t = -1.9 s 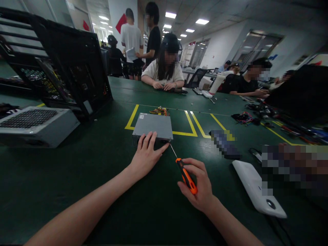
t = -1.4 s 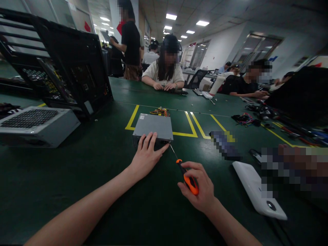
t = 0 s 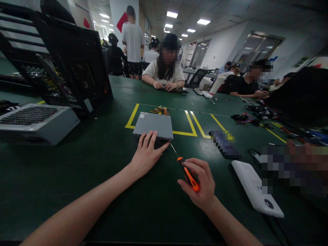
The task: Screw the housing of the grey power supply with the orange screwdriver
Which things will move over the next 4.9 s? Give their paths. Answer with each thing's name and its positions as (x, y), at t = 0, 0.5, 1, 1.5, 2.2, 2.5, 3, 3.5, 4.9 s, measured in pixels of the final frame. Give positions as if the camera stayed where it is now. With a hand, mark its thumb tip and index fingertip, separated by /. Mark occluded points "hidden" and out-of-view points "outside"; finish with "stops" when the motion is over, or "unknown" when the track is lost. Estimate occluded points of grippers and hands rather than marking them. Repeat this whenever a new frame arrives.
orange and black screwdriver: (187, 172) (186, 171) (184, 173) (185, 171) (185, 171) (186, 174) (177, 174) (173, 171) (174, 172)
left hand: (160, 153)/(169, 142) (159, 153)/(169, 142) (159, 153)/(169, 142) (159, 153)/(169, 142) (160, 153)/(169, 143) (160, 153)/(168, 143) (161, 153)/(169, 144) (160, 153)/(167, 145) (155, 148)/(161, 141)
right hand: (181, 179)/(183, 167) (181, 178)/(183, 170) (180, 183)/(179, 176) (179, 183)/(181, 170) (183, 177)/(182, 169) (183, 179)/(180, 173) (176, 180)/(172, 174) (173, 176)/(168, 170) (174, 178)/(169, 172)

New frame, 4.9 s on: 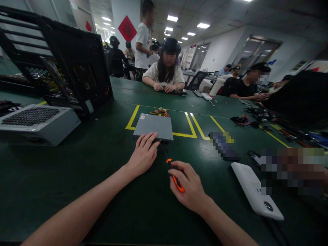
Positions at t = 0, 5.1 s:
grey power supply with coloured cables: (153, 130) (130, 211)
orange and black screwdriver: (174, 174) outside
right hand: (174, 179)/(169, 173) outside/(173, 214)

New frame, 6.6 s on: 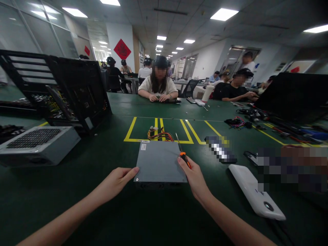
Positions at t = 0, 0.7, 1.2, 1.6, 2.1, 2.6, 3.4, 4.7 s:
grey power supply with coloured cables: (160, 165) (157, 141) stops
orange and black screwdriver: (185, 160) (175, 136) (179, 140) (185, 155) (187, 154) (190, 150) (206, 153) (182, 192)
left hand: (138, 169)/(140, 179) (141, 141)/(136, 153) (137, 139)/(136, 148) (166, 170)/(166, 169) (156, 163)/(166, 159) (154, 166)/(159, 165) (155, 167)/(157, 167) (156, 177)/(158, 176)
right hand: (180, 158)/(176, 156) (171, 136)/(170, 137) (178, 135)/(174, 139) (184, 149)/(180, 151) (187, 151)/(182, 148) (189, 152)/(191, 147) (207, 153)/(209, 149) (177, 201)/(176, 185)

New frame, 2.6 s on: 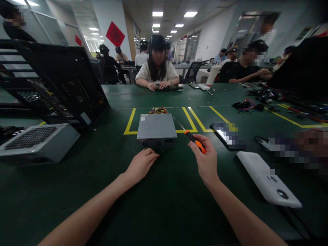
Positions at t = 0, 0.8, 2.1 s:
orange and black screwdriver: (193, 139) (212, 143) (184, 190)
left hand: (155, 158)/(161, 157) (156, 159)/(158, 160) (157, 170)/(160, 169)
right hand: (192, 143)/(194, 137) (214, 143)/(216, 138) (179, 199)/(177, 182)

